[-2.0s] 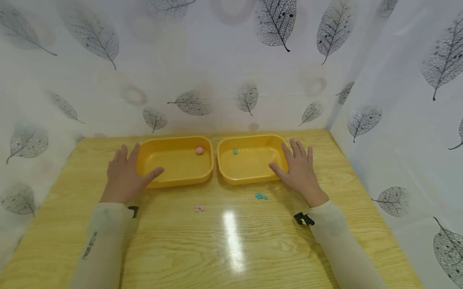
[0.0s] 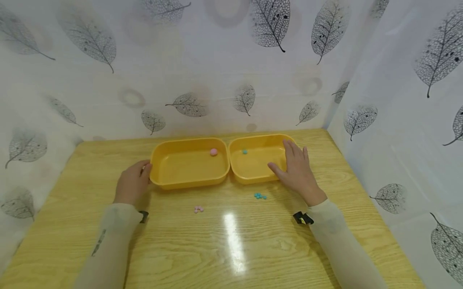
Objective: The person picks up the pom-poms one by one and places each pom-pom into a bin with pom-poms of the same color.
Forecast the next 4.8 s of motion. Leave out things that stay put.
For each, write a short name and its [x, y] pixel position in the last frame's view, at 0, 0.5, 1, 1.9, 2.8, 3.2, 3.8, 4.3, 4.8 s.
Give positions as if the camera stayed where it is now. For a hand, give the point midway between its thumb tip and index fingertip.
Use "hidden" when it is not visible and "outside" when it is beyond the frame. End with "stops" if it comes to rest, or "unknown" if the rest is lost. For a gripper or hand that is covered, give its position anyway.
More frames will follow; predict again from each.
right hand: [276, 152] [273, 154] [253, 170] [205, 208] [201, 210] [204, 209] [206, 208] [202, 208] [200, 206]

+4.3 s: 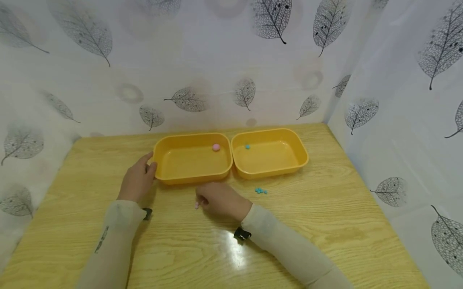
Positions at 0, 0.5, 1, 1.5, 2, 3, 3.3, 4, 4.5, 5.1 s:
small pink pom-pom: hidden [201, 203] [201, 199] [203, 191] [209, 183] [213, 147] [207, 137] hidden hidden hidden
right hand: [203, 203] [201, 202] [201, 197] [204, 187] [209, 177] [213, 141] [207, 136] [210, 153] [206, 156] [204, 157]

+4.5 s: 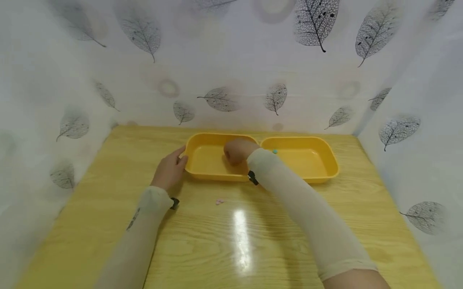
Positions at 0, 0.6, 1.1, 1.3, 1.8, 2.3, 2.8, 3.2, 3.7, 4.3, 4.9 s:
small pink pom-pom: [222, 201] [222, 201] [222, 201] [222, 201] [222, 201] [222, 201] [221, 201] [221, 201] [220, 201] [220, 198] [235, 170]
right hand: [232, 156] [230, 157] [242, 162] [244, 167] [243, 174] [232, 188] [222, 202] [220, 204] [219, 203] [223, 196] [234, 170]

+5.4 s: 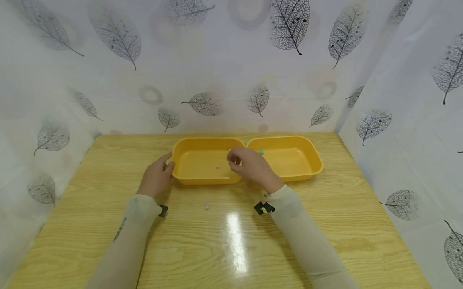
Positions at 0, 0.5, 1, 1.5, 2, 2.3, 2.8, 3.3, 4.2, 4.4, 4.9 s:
small pink pom-pom: [231, 165] [232, 162] [233, 159] [233, 153] [227, 148] hidden hidden hidden hidden [224, 168] [224, 168]
right hand: [229, 163] [231, 160] [231, 158] [229, 153] [228, 146] [225, 146] [227, 157] [221, 166] [222, 153] [225, 154] [232, 164]

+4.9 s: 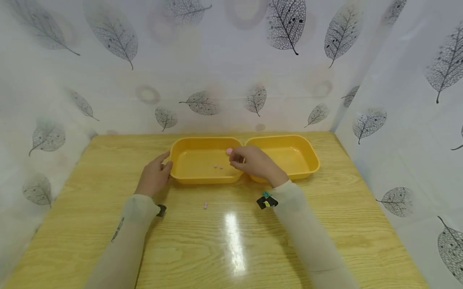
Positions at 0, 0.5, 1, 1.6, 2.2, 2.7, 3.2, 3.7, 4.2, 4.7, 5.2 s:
right hand: [230, 164] [232, 168] [231, 171] [230, 172] [228, 174] [218, 186] [204, 202] [204, 209] stops

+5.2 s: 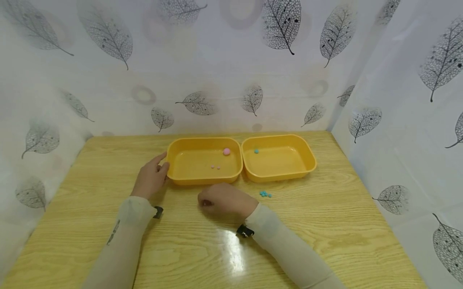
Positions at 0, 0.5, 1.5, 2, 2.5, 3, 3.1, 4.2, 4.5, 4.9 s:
small pink pom-pom: [203, 205] [210, 192] [228, 168] [229, 165] [227, 153] [221, 154] [221, 154] [215, 164] stops
right hand: [204, 208] [208, 194] [227, 168] [227, 166] [224, 153] [220, 153] [220, 154] [214, 167] [221, 162] [227, 161]

